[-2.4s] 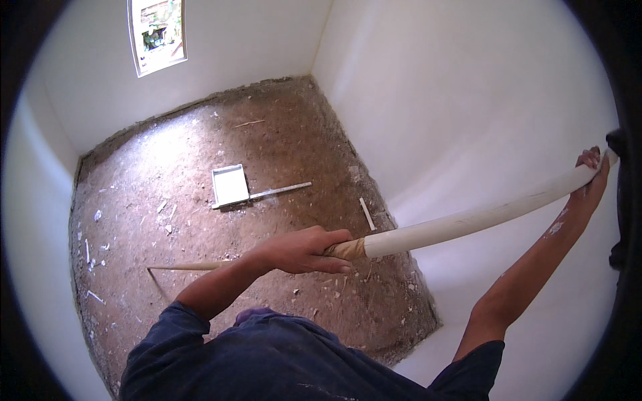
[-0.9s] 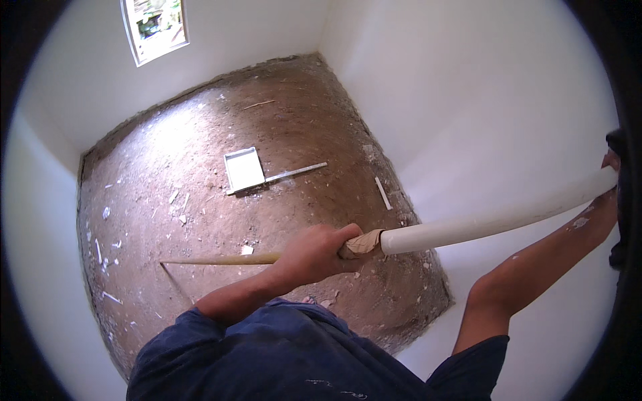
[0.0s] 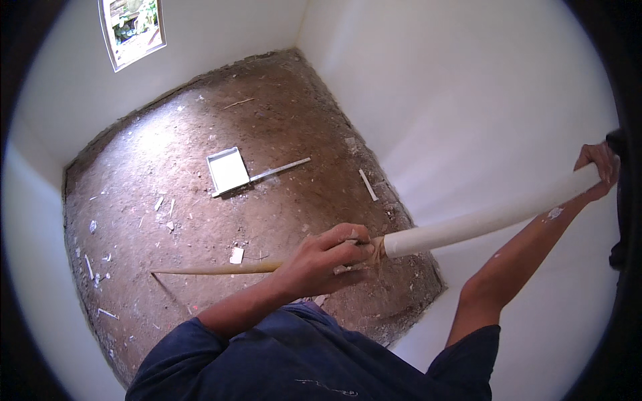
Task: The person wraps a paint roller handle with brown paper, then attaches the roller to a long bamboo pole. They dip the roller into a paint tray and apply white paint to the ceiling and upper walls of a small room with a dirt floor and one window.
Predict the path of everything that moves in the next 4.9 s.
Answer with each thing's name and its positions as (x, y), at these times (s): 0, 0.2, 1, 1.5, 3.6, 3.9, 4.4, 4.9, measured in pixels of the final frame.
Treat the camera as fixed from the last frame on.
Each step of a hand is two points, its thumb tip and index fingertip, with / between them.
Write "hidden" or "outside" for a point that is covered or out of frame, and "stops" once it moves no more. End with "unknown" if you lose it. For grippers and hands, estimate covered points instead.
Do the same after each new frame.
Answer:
paint roller with white pipe handle: (522, 209) (520, 202) (543, 239) (546, 261) (517, 263) (508, 258) (504, 260) (499, 301)
long bamboo pole: (239, 269) (236, 265) (169, 286) (161, 291) (318, 292) (322, 281) (317, 287) (321, 313)
left hand: (363, 271)/(366, 253) (365, 261)/(365, 246) (350, 301)/(353, 273) (337, 323)/(344, 293) (325, 320)/(318, 309) (335, 310)/(329, 298) (324, 313)/(330, 301) (329, 332)/(339, 318)
right hand: (617, 161)/(614, 165) (605, 137)/(603, 146) unknown

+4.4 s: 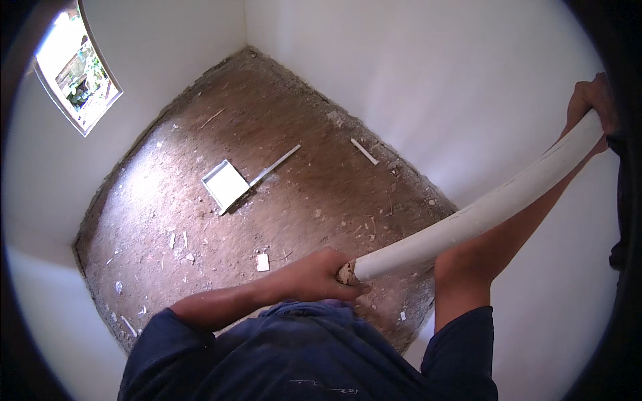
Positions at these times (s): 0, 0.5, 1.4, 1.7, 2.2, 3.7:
paint roller with white pipe handle: (522, 190) (528, 235) (526, 271) (525, 262) (566, 216) (491, 220)
long bamboo pole: (345, 274) (357, 298) (348, 320) (354, 313) (289, 330) (236, 355)
left hand: (360, 297)/(362, 283) (370, 314)/(376, 297) (362, 343)/(368, 326) (374, 337)/(368, 323) (373, 324)/(360, 313) (131, 361)/(138, 366)

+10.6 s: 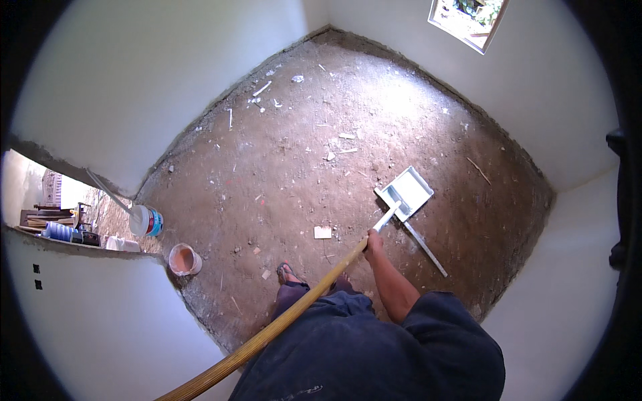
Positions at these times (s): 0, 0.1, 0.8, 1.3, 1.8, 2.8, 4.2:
paint roller with white pipe handle: (387, 217) (385, 219) (380, 220) (501, 114) hidden hidden hidden
long bamboo pole: (276, 327) (278, 324) (387, 229) (465, 137) outside hidden outside
right hand: (367, 232)/(365, 236) (363, 234)/(361, 238) (367, 194)/(362, 200) (474, 117)/(466, 121) outside outside outside/(531, 0)

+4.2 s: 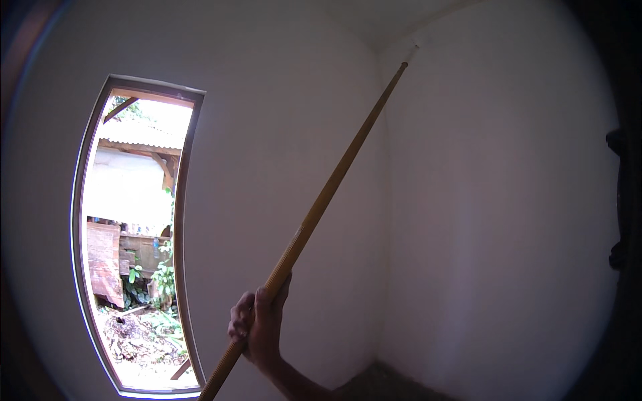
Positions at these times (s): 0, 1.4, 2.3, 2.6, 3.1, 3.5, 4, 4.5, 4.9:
paint roller with white pipe handle: (412, 52) (461, 76) (462, 96) (466, 106) (454, 114) (445, 117) (438, 118) (430, 108) (423, 100)
long bamboo pole: (306, 229) (379, 159) (378, 163) (378, 163) (361, 159) (361, 157) (368, 153) (370, 128) (366, 120)
left hand: outside (348, 236)/(339, 246) (352, 231)/(342, 242) (351, 234)/(343, 245) (330, 239)/(325, 246) (340, 242)/(334, 249) (353, 250)/(343, 260) (355, 250)/(340, 264) (357, 252)/(340, 267)
right hand: (266, 285)/(280, 271) (384, 133)/(387, 130) (384, 128)/(389, 124) (382, 129)/(386, 123) (364, 128)/(367, 120) (362, 125)/(361, 115) (370, 130)/(366, 117) (366, 128)/(363, 115) (365, 128)/(361, 113)

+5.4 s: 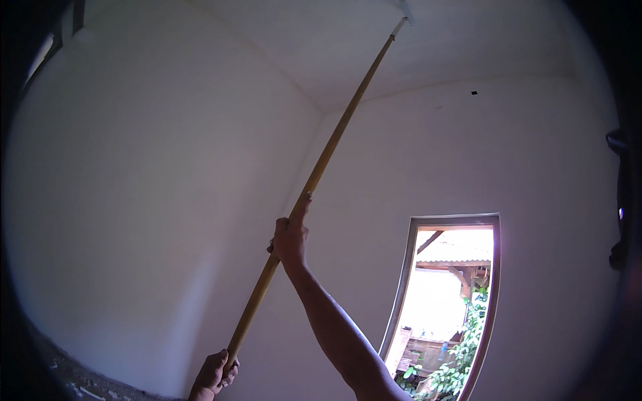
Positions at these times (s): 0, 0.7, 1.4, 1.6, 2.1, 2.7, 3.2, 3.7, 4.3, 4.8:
paint roller with white pipe handle: (401, 23) (400, 29) (397, 26) (395, 25) (396, 28) (406, 30) (398, 52) (364, 64) hidden hidden
long bamboo pole: (304, 198) (303, 190) (308, 185) (309, 187) (307, 192) (305, 192) (299, 214) (295, 218) (298, 274) hidden
left hand: (223, 349)/(235, 365) (232, 364)/(244, 380) (232, 361)/(236, 372) (230, 355)/(234, 367) (227, 351)/(230, 364) (227, 342)/(227, 354) (226, 341)/(229, 351) (227, 334)/(232, 343) (260, 314)/(265, 320) unknown
right hand: (283, 221)/(313, 194) (280, 219)/(305, 191) (282, 221)/(306, 197) (282, 221)/(307, 200) (284, 218)/(310, 196) (283, 215)/(310, 195) (289, 214)/(319, 190) (291, 213)/(323, 190) (343, 219)/(368, 201) unknown

